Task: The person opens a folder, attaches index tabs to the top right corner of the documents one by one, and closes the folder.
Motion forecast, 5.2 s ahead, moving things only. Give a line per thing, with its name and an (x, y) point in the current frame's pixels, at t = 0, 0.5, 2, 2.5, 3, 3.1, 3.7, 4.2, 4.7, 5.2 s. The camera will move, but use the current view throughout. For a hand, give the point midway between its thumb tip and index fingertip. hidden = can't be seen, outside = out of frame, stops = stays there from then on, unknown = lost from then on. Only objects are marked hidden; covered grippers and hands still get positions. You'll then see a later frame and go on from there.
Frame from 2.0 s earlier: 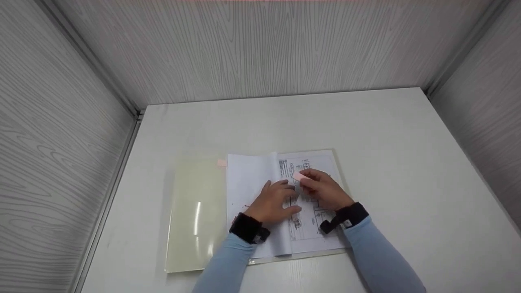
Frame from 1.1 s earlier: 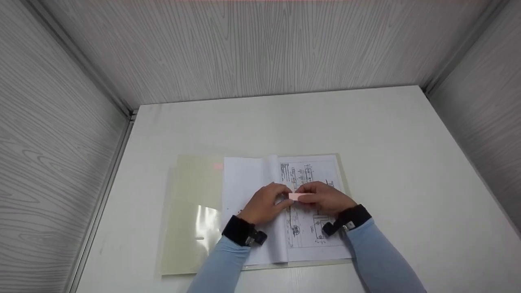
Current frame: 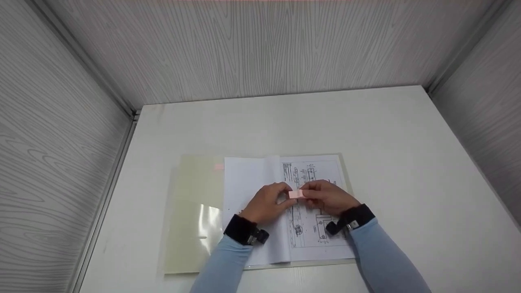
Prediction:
pink index tab pad: (297, 194) (296, 195) (297, 196) (297, 196) (296, 194) (297, 195) (296, 194) (294, 194) (297, 194) (314, 174)
single pink index tab: hidden hidden hidden (294, 192) (292, 188) (292, 188) (291, 182) (286, 179) (291, 185) (296, 183)
left hand: (291, 193) (292, 195) (292, 193) (293, 190) (290, 187) (289, 186) (286, 180) (281, 173) (285, 178) (291, 185)
right hand: (297, 191) (297, 193) (297, 188) (296, 190) (295, 189) (295, 190) (295, 189) (295, 190) (295, 187) (317, 167)

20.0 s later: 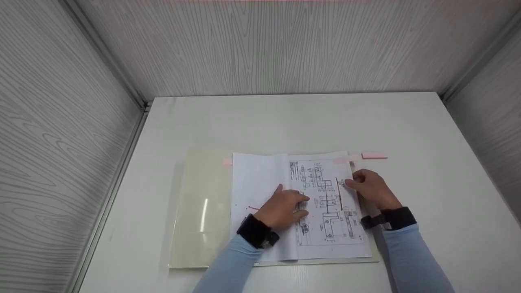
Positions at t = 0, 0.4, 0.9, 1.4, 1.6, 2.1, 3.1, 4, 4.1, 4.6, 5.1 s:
technical drawing sheet: (326, 204) (326, 204) (327, 204) (326, 204) (325, 204) (326, 204) (304, 199) (264, 202) stops
left hand: (305, 202) (305, 203) (305, 204) (305, 204) (305, 204) (305, 204) (296, 183) (272, 186) (286, 194) (296, 197) (297, 193)
right hand: (344, 176) (345, 180) (345, 181) (348, 179) (346, 179) (345, 179) (307, 188) (285, 214) stops

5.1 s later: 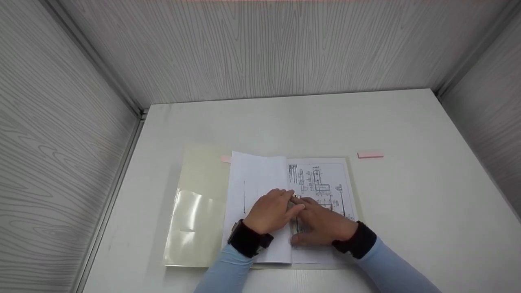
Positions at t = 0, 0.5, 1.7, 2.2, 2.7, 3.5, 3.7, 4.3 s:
pink index tab pad: (370, 155) (370, 155) (367, 163) (322, 172) (298, 200) (297, 197) (297, 198) (295, 201)
left hand: (294, 195) (295, 195) (306, 207) (302, 194) (296, 194) stops
right hand: (284, 216) (329, 177) (367, 158) (319, 169) (293, 196) (302, 187) (301, 187) (299, 191)

